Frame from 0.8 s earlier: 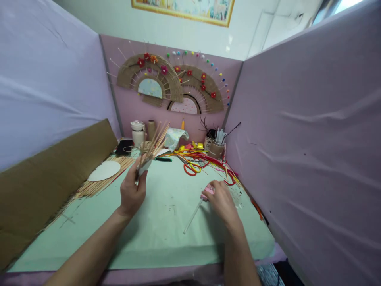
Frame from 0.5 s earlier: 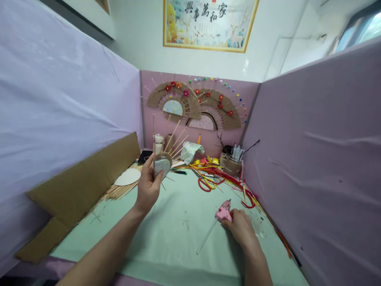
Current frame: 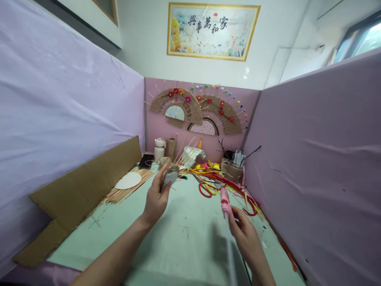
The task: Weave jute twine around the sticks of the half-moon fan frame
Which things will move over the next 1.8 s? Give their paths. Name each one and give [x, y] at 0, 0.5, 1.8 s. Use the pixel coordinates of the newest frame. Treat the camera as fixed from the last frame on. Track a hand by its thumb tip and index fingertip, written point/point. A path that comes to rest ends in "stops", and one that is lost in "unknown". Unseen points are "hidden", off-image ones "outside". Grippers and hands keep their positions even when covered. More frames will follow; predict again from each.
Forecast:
half-moon fan frame with sticks: [171, 173] [184, 184] [181, 215]
pink hot glue gun: [226, 203] [227, 212] [214, 216]
left hand: [170, 183]/[165, 166] [182, 192]/[180, 174] [185, 201]/[184, 185]
right hand: [227, 214]/[224, 209] [229, 222]/[214, 212] [219, 226]/[202, 217]

